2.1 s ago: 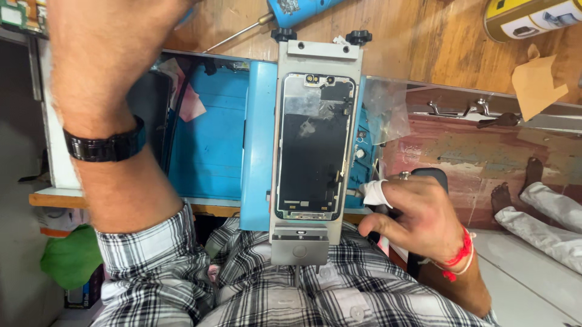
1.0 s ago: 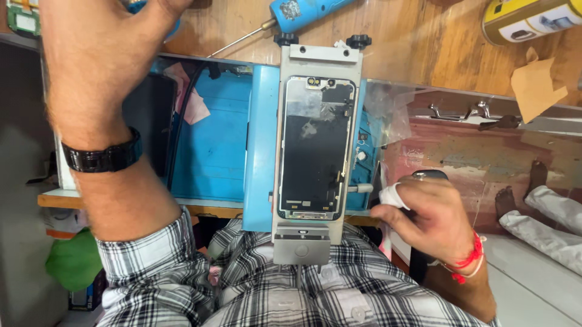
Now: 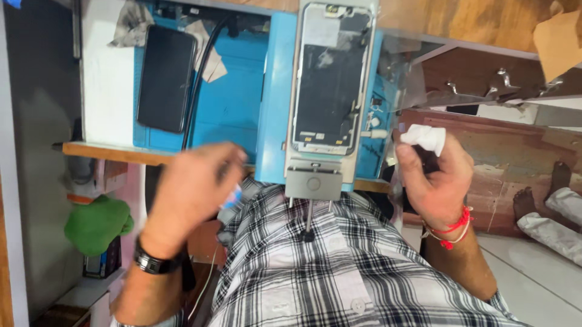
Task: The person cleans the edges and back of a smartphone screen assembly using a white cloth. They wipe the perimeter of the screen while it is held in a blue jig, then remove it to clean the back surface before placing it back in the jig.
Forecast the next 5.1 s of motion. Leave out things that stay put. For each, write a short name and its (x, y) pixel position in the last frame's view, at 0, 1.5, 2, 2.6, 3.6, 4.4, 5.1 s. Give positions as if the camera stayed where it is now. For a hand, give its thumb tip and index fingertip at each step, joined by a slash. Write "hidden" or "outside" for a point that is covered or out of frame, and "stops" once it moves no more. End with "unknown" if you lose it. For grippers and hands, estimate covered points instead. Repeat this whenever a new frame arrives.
phone screen assembly with brown film: (331, 80) (329, 88) (340, 90) (366, 74) (310, 93) (317, 89) (228, 67)
perforated silicone mat: hidden hidden hidden (413, 64) (328, 95) (311, 141) (343, 107)
wire spool with blue label: (232, 198) hidden hidden (297, 177) (255, 149) (244, 156) (222, 166)
clear plastic sheet: (402, 77) (390, 57) (404, 53) (432, 10) hidden outside outside
white cloth: (425, 138) (391, 93) (396, 85) (434, 72) outside (477, 82) outside
left hand: (240, 159)/(240, 155) (296, 118)/(300, 91) (298, 115)/(310, 84) (355, 104)/(323, 39) (300, 80)/(334, 40) (278, 94)/(314, 51) (161, 62)/(218, 10)
right hand: (404, 148)/(411, 140) (382, 109)/(377, 97) (371, 108)/(373, 92) (392, 97)/(406, 74) (368, 21)/outside (426, 80)/(437, 78) (390, 41)/(403, 21)

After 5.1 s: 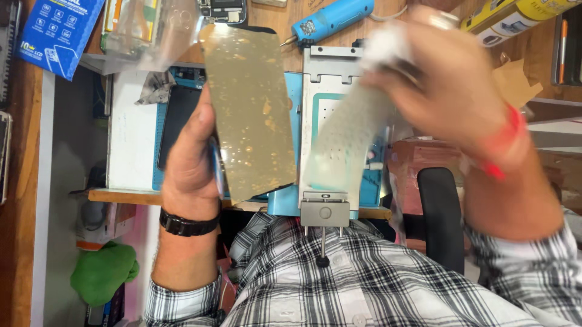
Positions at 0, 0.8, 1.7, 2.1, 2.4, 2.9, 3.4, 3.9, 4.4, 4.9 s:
phone screen assembly with brown film: (250, 111) (263, 150) (270, 158) (277, 162) (299, 176) (308, 191) (305, 201) (319, 219) (325, 227) (328, 226)
perforated silicone mat: (346, 136) (333, 132) (333, 134) (317, 119) stops
wire spool with blue label: (248, 191) (228, 201) (235, 209) (237, 210) (251, 216) (262, 223) (261, 230) (267, 252) (269, 261) (273, 261)
clear plastic sheet: (153, 41) (177, 68) (184, 80) (191, 80) (223, 81) (251, 103) (258, 109) (257, 120) (253, 123) (266, 128)
white cloth: (386, 47) (364, 99) (367, 96) (388, 85) (393, 61) (343, 107) (377, 136) (419, 180) (425, 201) (427, 216)
left hand: (205, 110)/(242, 69) (222, 152)/(263, 101) (230, 162)/(270, 111) (238, 164)/(277, 114) (263, 173)/(303, 127) (280, 181)/(316, 137) (280, 187)/(321, 143) (292, 213)/(322, 157) (294, 223)/(324, 155) (299, 227)/(322, 159)
right hand: (378, 84)/(386, 70) (347, 149)/(352, 99) (348, 147)/(351, 93) (356, 133)/(369, 75) (352, 116)/(362, 56) (316, 122)/(313, 103) (322, 130)/(325, 118) (342, 164)/(338, 143) (350, 171)/(345, 156) (344, 185)/(340, 176)

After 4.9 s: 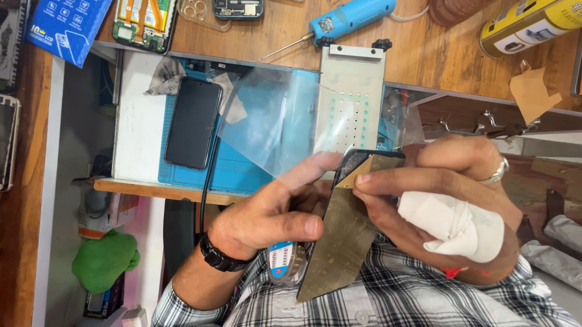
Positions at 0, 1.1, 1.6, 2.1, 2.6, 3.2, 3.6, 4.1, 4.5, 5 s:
phone screen assembly with brown film: (344, 229) (347, 239) (345, 240) (347, 241) (351, 239) (357, 232) (354, 235) (359, 235) (354, 238) (353, 242)
wire spool with blue label: (284, 260) (288, 264) (287, 265) (290, 267) (291, 265) (288, 266) (291, 268) (299, 270) (291, 267) (288, 270)
clear plastic sheet: (286, 125) (304, 128) (301, 127) (300, 130) (298, 133) (308, 140) (292, 138) (317, 146) (302, 134) (305, 140)
white cloth: (453, 226) (484, 187) (479, 194) (458, 196) (455, 198) (539, 138) (521, 150) (479, 126) (484, 122) (471, 84)
left hand: (313, 228)/(337, 160) (322, 227)/(345, 169) (324, 231)/(347, 169) (331, 232)/(353, 163) (336, 232)/(359, 174) (332, 234)/(359, 176) (340, 236)/(360, 177) (346, 237)/(364, 175) (336, 232)/(362, 177) (334, 237)/(365, 185)
right hand: (364, 189)/(365, 180) (380, 186)/(384, 176) (370, 185)/(384, 185) (371, 187)/(370, 171) (382, 188)/(380, 177) (428, 140)/(497, 92) (406, 171)/(455, 98) (377, 187)/(446, 103) (395, 182)/(459, 107) (395, 160)/(447, 72)

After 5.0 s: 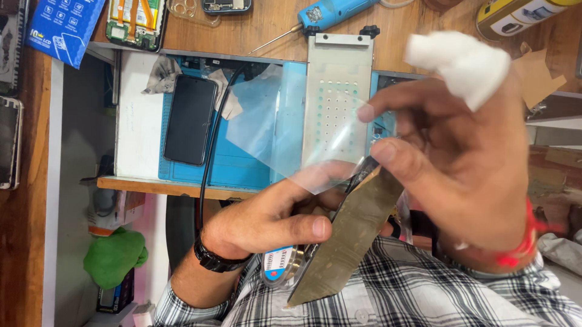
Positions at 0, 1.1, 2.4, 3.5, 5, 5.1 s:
phone screen assembly with brown film: (346, 233) (342, 249) (338, 253) (340, 260) stops
clear plastic sheet: (296, 132) (316, 109) (315, 117) (309, 152) (304, 168) (304, 168)
white cloth: (460, 65) (423, 70) (428, 89) (426, 117) (418, 128) (420, 127)
left hand: (325, 229)/(359, 176) (325, 236)/(364, 196) (327, 230)/(368, 199) (337, 240)/(369, 208) (337, 247)/(373, 218) (336, 250)/(373, 214)
right hand: (385, 148)/(436, 54) (387, 166)/(384, 86) (396, 177)/(393, 104) (405, 192)/(385, 136) (406, 205)/(383, 153) (409, 202)/(385, 150)

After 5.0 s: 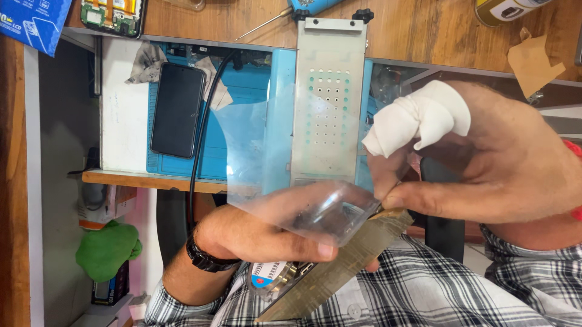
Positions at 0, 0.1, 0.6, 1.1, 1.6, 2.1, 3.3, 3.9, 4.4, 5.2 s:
phone screen assembly with brown film: (336, 265) (337, 265) (339, 266) (343, 263) (342, 259) (342, 253) (348, 256) (345, 250) (306, 229) (297, 209)
wire spool with blue label: (270, 275) (269, 276) (269, 281) (270, 277) (268, 275) (280, 273) (283, 274) (273, 277) (242, 262) (245, 231)
clear plastic sheet: (296, 163) (296, 164) (311, 152) (315, 157) (300, 149) (289, 149) (299, 150) (294, 147) (230, 126) (251, 105)
white cloth: (418, 118) (420, 117) (445, 91) (455, 87) (528, 72) (471, 266) (459, 300) outside (375, 47) (365, 177)
left hand: (331, 248)/(370, 214) (330, 251)/(369, 210) (329, 257)/(367, 213) (321, 254)/(368, 213) (313, 253)/(368, 207) (321, 250)/(360, 193) (328, 247)/(365, 194) (315, 245)/(363, 194) (270, 216)/(327, 161) (284, 182)/(324, 146)
right hand: (404, 201)/(379, 147) (408, 199)/(382, 143) (429, 198)/(398, 117) (423, 181)/(407, 100) (499, 130)/(484, 96) (395, 241)/(407, 210) (388, 225)/(404, 216) (453, 145)/(549, 117) (371, 66)/(375, 51) (342, 173)/(348, 163)

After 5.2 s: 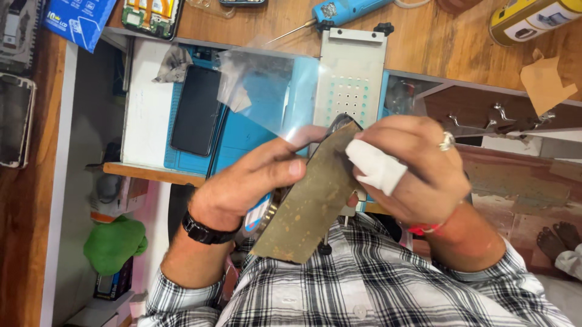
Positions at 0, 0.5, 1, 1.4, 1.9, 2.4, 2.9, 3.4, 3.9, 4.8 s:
phone screen assembly with brown film: (309, 195) (296, 183) (294, 183) (296, 183) (301, 183) (303, 186) (308, 186) (316, 191) (317, 193) (318, 189)
wire spool with blue label: (260, 213) (249, 198) (247, 197) (245, 198) (245, 200) (248, 202) (255, 201) (266, 212) stops
clear plastic sheet: (273, 95) (267, 84) (271, 84) (274, 87) (268, 92) (278, 93) (286, 92) (284, 98) (276, 97) (267, 87)
white cloth: (376, 165) (351, 154) (345, 154) (360, 148) (395, 127) (428, 25) (411, 126) (436, 141) (463, 95) (461, 114)
small razor blade: (344, 156) (318, 138) (314, 138) (330, 133) (363, 113) (412, 37) (417, 32) stops
left hand: (300, 166)/(336, 139) (291, 152)/(324, 130) (291, 150)/(324, 129) (289, 152)/(327, 133) (290, 156)/(324, 134) (289, 157)/(323, 134) (301, 156)/(331, 130) (312, 171)/(332, 132) (313, 174)/(336, 132) (312, 169)/(331, 130)
right hand: (353, 163)/(360, 150) (336, 157)/(333, 141) (336, 159)/(329, 141) (352, 149)/(342, 130) (378, 121)/(381, 110) (426, 40)/(425, 32) (358, 130)/(373, 111) (354, 132)/(369, 125) (364, 130)/(448, 73) (369, 177)/(427, 92)

